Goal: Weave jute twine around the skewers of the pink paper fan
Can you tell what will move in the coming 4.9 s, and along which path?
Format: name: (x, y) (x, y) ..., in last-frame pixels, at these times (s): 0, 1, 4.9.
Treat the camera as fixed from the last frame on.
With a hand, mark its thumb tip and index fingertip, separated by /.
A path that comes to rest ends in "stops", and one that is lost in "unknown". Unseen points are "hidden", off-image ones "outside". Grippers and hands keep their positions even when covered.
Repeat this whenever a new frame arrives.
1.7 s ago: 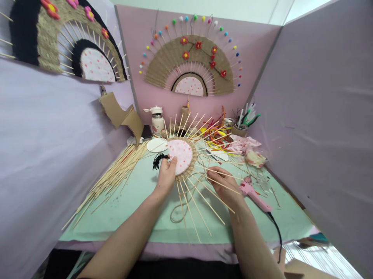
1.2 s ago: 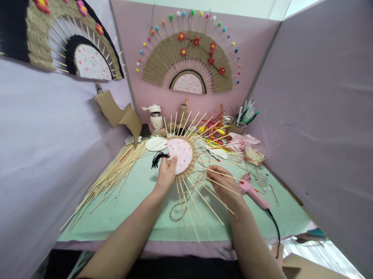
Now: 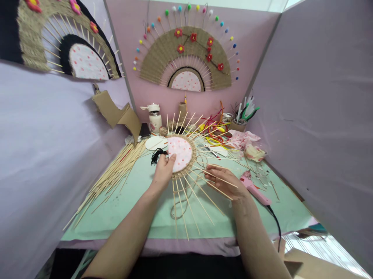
pink paper fan with skewers: (182, 154) (182, 155) (176, 150)
jute twine strand: (194, 184) (193, 185) (199, 173)
right hand: (211, 171)/(208, 167) (209, 173)/(208, 166) (258, 179)/(256, 175)

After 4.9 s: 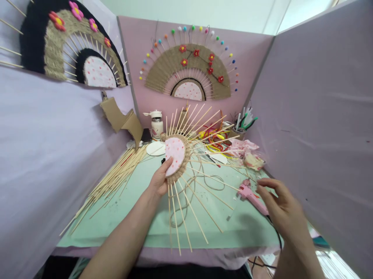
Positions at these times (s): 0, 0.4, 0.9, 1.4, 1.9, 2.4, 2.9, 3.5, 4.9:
pink hot glue gun: (251, 196) (248, 192) (259, 184) (252, 183) (242, 183) (238, 181) (237, 180) (238, 180) (239, 174)
left hand: (174, 159)/(179, 156) (174, 160)/(178, 157) (174, 159)/(176, 156) (177, 160)/(178, 158) (181, 161)/(181, 159) (182, 162)/(182, 160) (183, 162)/(182, 160) (183, 161)/(182, 160) (175, 158)/(184, 162)
right hand: (258, 188)/(256, 183) (243, 196)/(249, 195) (258, 188)/(258, 188) unknown

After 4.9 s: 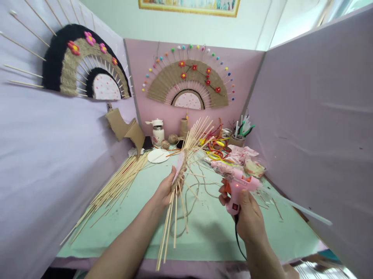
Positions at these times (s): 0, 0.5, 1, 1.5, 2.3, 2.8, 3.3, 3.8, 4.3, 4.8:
pink paper fan with skewers: (180, 166) (182, 167) (182, 168) (182, 167) (182, 167) (182, 167) (183, 167) (182, 168) (189, 172) (189, 172)
pink hot glue gun: (238, 181) (216, 175) (209, 175) (209, 174) (209, 174) (209, 174) (212, 173) (249, 193) (256, 200) (256, 200)
jute twine strand: (197, 190) (197, 190) (197, 190) (197, 190) (197, 190) (197, 190) (197, 190) (197, 190) (201, 198) (204, 192)
left hand: (176, 166)/(185, 170) (181, 171)/(190, 172) (181, 173)/(191, 172) (180, 172)/(192, 172) (184, 175)/(192, 173) (184, 175)/(192, 173) (183, 174)/(192, 173) (178, 167)/(186, 172) (186, 170)/(190, 175) (185, 169)/(188, 175)
right hand: (241, 187)/(223, 185) (219, 183)/(204, 181) (210, 182)/(198, 181) (209, 181)/(199, 181) (209, 180)/(199, 181) (209, 181)/(199, 182) (211, 180)/(202, 182) (249, 196)/(252, 196) (203, 182)/(201, 167) (215, 177)/(214, 182)

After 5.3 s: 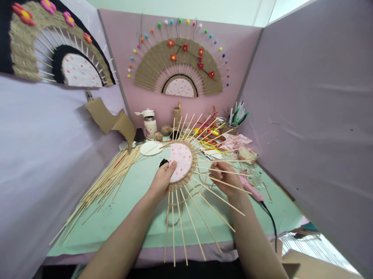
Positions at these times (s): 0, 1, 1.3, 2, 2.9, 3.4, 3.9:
pink paper fan with skewers: (182, 163) (175, 159) (176, 160) (182, 164) (176, 160) stops
jute twine strand: (199, 184) (201, 176) (201, 178) (200, 177) (195, 179) stops
left hand: (178, 161)/(179, 165) (172, 158)/(172, 162) (173, 160)/(174, 165) (180, 163)/(178, 168) (173, 159)/(173, 163) stops
right hand: (215, 161)/(215, 167) (237, 156)/(240, 152) (233, 155)/(236, 154) (209, 152)/(212, 153) (204, 162)/(204, 164) (202, 164)/(205, 169) (201, 162)/(202, 164)

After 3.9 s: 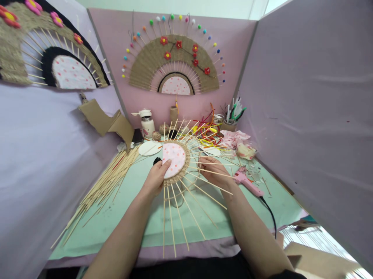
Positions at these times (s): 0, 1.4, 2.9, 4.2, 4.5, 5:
right hand: (199, 161)/(200, 162) (203, 158)/(205, 156) (200, 165)/(198, 164) (200, 167)/(197, 163) (200, 166)/(198, 165) (200, 167)/(200, 163)

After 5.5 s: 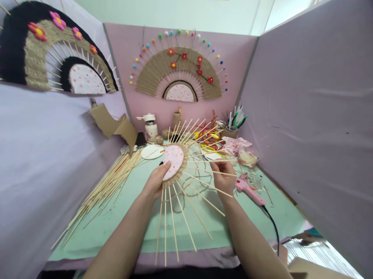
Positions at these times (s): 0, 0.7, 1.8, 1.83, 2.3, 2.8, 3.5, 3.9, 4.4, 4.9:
pink hot glue gun: (248, 190) (248, 190) (244, 185) (244, 185) (247, 183) (253, 175) (223, 180) stops
left hand: (172, 163)/(176, 166) (171, 165)/(173, 159) (164, 162)/(167, 159) (164, 162)/(167, 159) (165, 162)/(167, 158) (168, 163)/(168, 160) (171, 164)/(171, 161) stops
right hand: (212, 162)/(213, 164) (203, 166)/(202, 159) (248, 190)/(252, 184) (247, 191)/(251, 185) (247, 185)/(250, 186) (253, 180)/(242, 180) (227, 185)/(220, 191) stops

